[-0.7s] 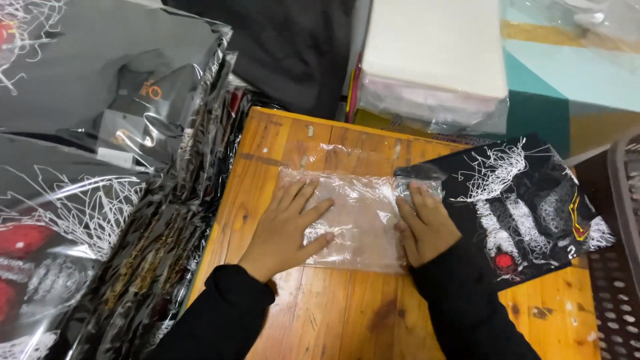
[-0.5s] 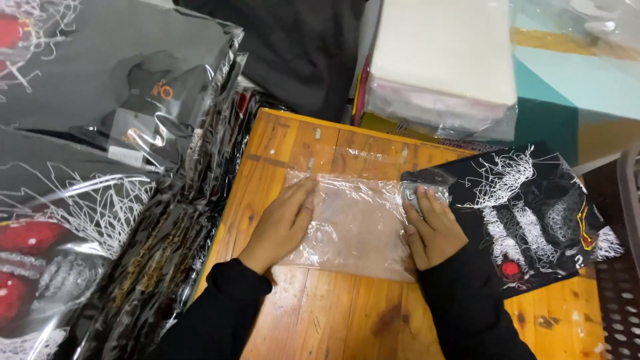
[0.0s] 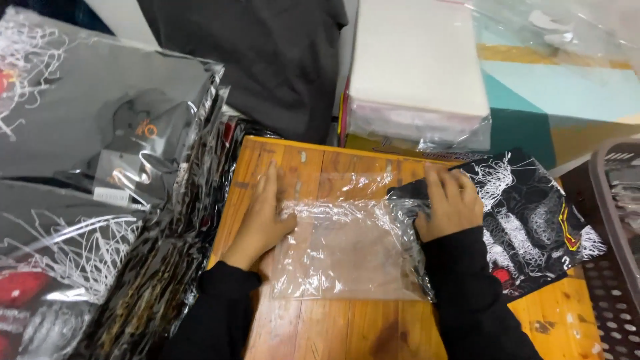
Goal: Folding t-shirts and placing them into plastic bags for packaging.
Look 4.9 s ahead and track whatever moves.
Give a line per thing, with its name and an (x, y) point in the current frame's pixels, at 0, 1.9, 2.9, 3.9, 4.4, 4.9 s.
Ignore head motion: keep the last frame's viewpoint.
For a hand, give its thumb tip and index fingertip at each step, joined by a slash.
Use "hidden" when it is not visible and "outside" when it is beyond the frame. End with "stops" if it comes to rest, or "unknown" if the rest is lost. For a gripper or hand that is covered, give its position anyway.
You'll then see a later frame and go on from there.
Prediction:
clear plastic bag: (350, 240) outside outside hidden hidden hidden
folded black printed t-shirt: (510, 222) (510, 222) (510, 222) (510, 222) (510, 222) (476, 242)
left hand: (292, 221)/(274, 163) outside outside outside unknown

